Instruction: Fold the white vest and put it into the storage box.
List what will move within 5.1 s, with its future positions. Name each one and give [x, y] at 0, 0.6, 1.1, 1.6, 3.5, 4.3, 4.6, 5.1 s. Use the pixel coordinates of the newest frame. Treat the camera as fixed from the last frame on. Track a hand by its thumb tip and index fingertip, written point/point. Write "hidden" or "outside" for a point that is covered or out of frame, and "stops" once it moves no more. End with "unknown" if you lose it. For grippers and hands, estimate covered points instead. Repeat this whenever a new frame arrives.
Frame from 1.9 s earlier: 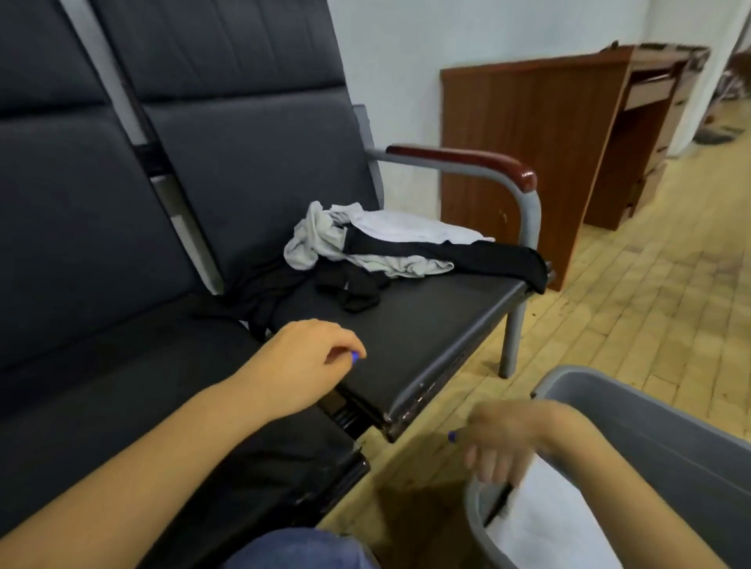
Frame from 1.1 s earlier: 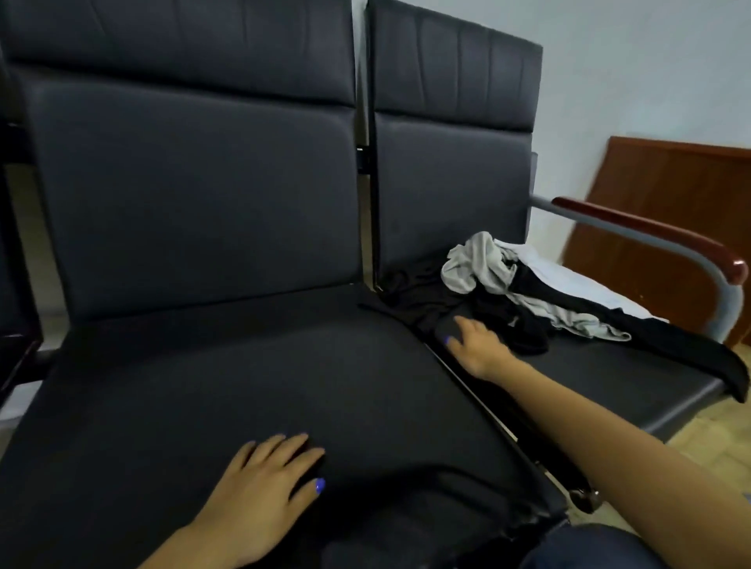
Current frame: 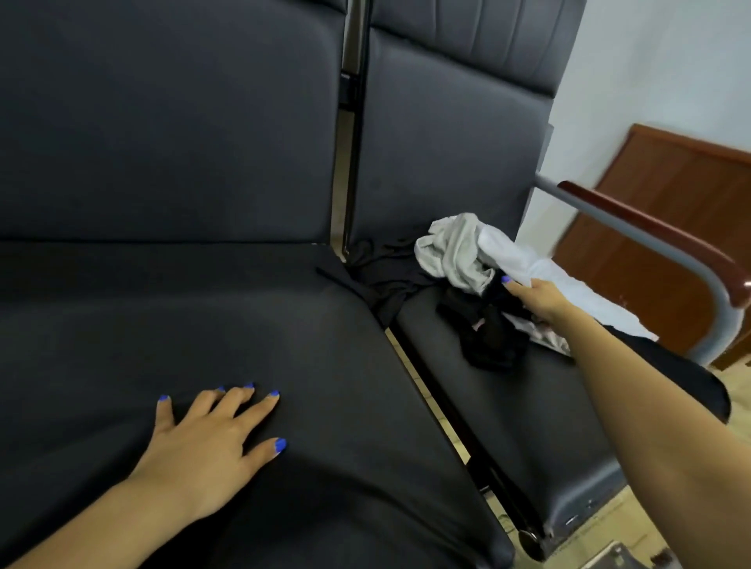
white vest: [557, 282] [565, 225] outside outside outside outside outside [164, 554]
left hand: [283, 432]/[277, 379] [252, 419]/[261, 365] [202, 352]/[176, 278] outside/[32, 306] outside outside outside [97, 352]/[70, 305]
right hand: [502, 280]/[517, 292] [664, 87]/[629, 96] unknown

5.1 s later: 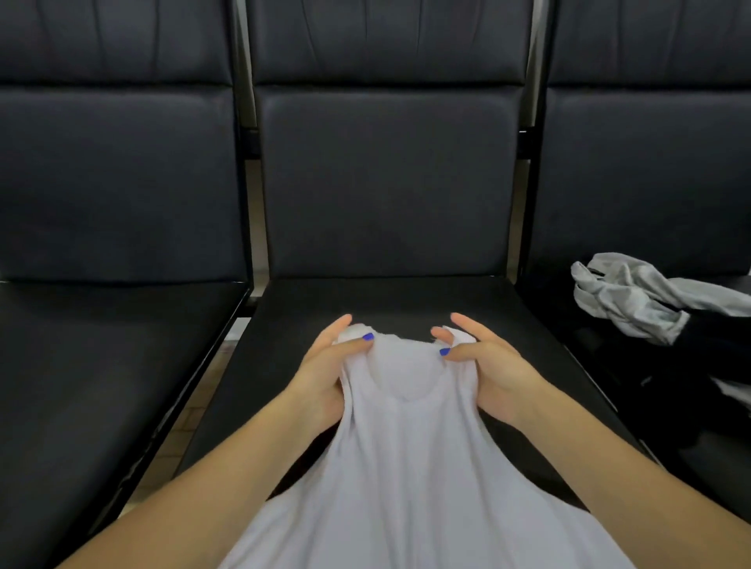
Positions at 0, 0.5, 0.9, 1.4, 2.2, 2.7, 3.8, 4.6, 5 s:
white vest: [413, 481] [406, 491] [402, 488] [406, 466] [408, 473] [372, 455] [386, 439] [377, 395] [395, 446]
left hand: [375, 343]/[356, 315] [341, 377]/[326, 347] [356, 350]/[353, 343] [338, 319]/[347, 307] [203, 335]/[264, 300] [248, 262]/[242, 252] [318, 265]/[315, 271] [324, 271]/[323, 253] [317, 381]/[336, 361]
right hand: [440, 362]/[443, 318] [449, 363]/[457, 362] [436, 359]/[438, 353] [484, 326]/[474, 322] outside/[725, 428] [547, 324]/[602, 327] [477, 283]/[474, 285] [416, 272]/[420, 257] [396, 297]/[406, 297]

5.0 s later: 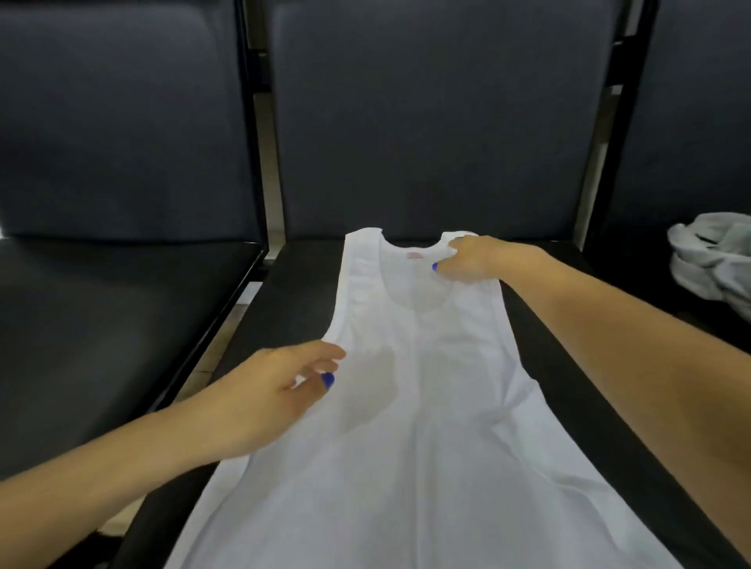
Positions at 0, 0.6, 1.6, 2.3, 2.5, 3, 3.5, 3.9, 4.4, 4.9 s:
white vest: [422, 428] [421, 430] [445, 447] [437, 453] [437, 462] [432, 456] [432, 456] [432, 456] [421, 391] [422, 358]
left hand: [331, 373]/[357, 348] [311, 544]/[326, 423] outside/[283, 540] outside outside/[172, 556] outside/[164, 553] [170, 481]/[214, 421] [301, 308]/[306, 314] [349, 239]/[348, 229] [364, 181]/[359, 180]
right hand: [435, 265]/[446, 265] [451, 557]/[485, 566] [638, 448]/[624, 386] outside outside unknown

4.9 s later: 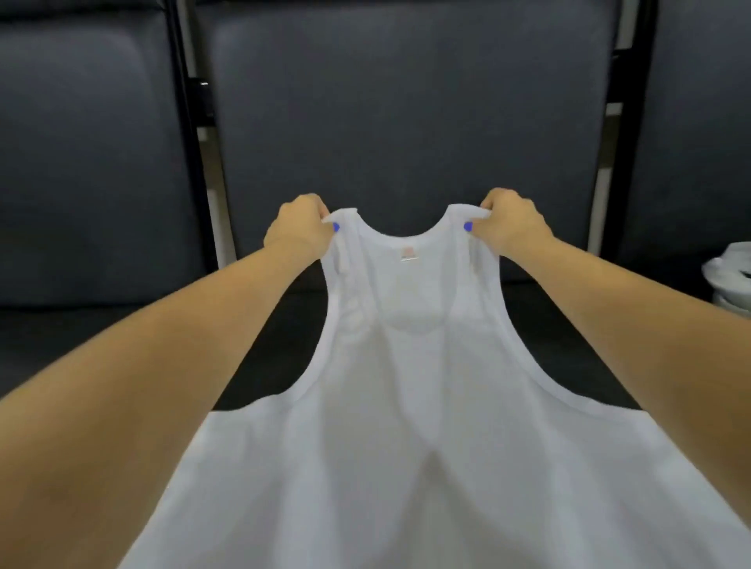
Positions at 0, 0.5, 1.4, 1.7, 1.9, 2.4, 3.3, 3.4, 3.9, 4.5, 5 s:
white vest: [417, 422] [438, 473] outside outside outside outside outside outside [434, 520] [422, 450] [423, 473]
left hand: [333, 221]/[328, 220] [321, 45]/[302, 47] unknown
right hand: [465, 223]/[478, 217] [647, 147]/[694, 134] unknown

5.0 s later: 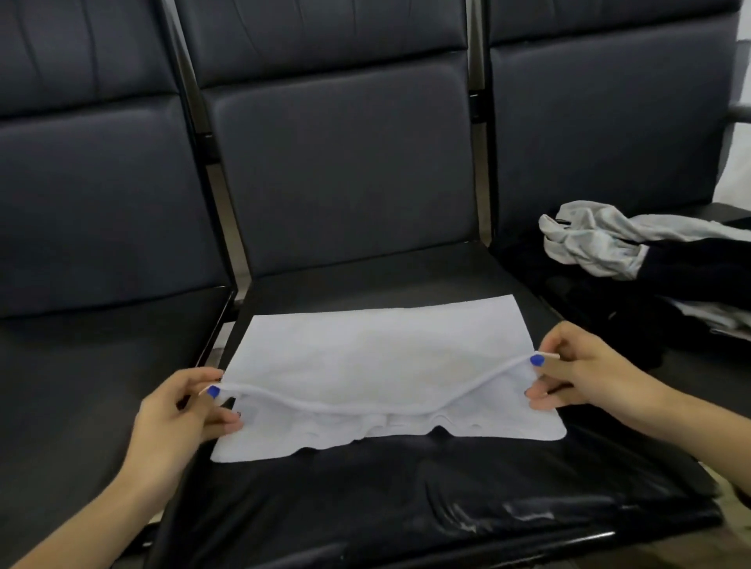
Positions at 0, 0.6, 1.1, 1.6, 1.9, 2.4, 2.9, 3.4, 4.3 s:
white vest: [387, 373] [394, 380] [399, 389] [407, 390] [407, 389] [441, 401] [412, 418] [368, 421] [359, 420]
left hand: [210, 392]/[226, 380] [203, 413]/[229, 406] [207, 432]/[230, 422] [214, 430]/[233, 434] [289, 419]/[302, 420] [411, 463]/[429, 460] [323, 367]/[339, 374] [296, 373]/[336, 395] [292, 399]/[262, 426]
right hand: [528, 360]/[540, 360] [565, 358]/[568, 361] [605, 381]/[597, 380] [630, 373]/[601, 385] [551, 366]/[588, 343] [605, 359]/[615, 360] [489, 292]/[492, 286] [287, 480]/[296, 480] [265, 551]/[255, 460]

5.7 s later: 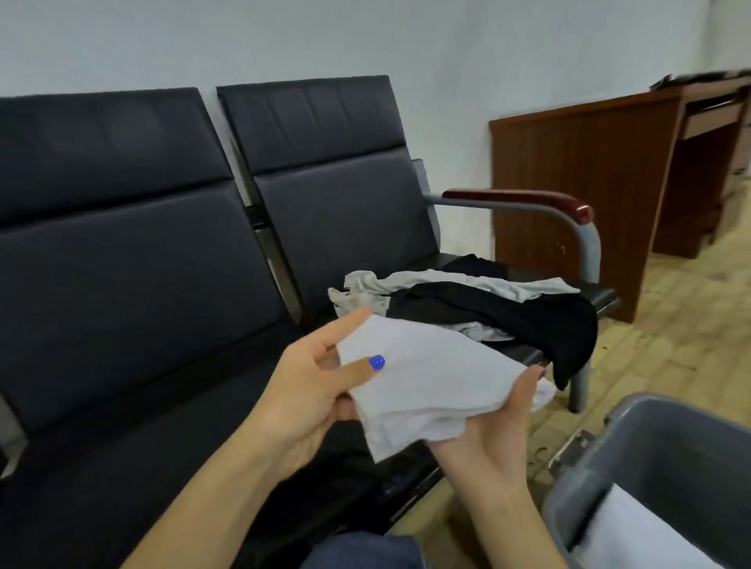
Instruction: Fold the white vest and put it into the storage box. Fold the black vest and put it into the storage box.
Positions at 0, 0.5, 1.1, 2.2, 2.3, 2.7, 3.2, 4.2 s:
white vest: [434, 378] [562, 447] [697, 549] outside outside hidden hidden hidden
black vest: [510, 314] [510, 314] [510, 314] [510, 314] [510, 314] [510, 314] [474, 313] [314, 383]
left hand: [381, 361]/[379, 312] [469, 473]/[461, 416] [481, 487]/[493, 449] [410, 428]/[423, 432] [362, 415]/[377, 416] [240, 454]/[254, 453] [221, 478]/[233, 467] [215, 491]/[226, 477]
right hand: [500, 352]/[416, 338] [643, 416]/[584, 393] outside/[738, 500] [639, 520]/[657, 469] [567, 440]/[573, 397] [398, 311]/[403, 276] [455, 319]/[457, 321] [234, 426]/[244, 416]

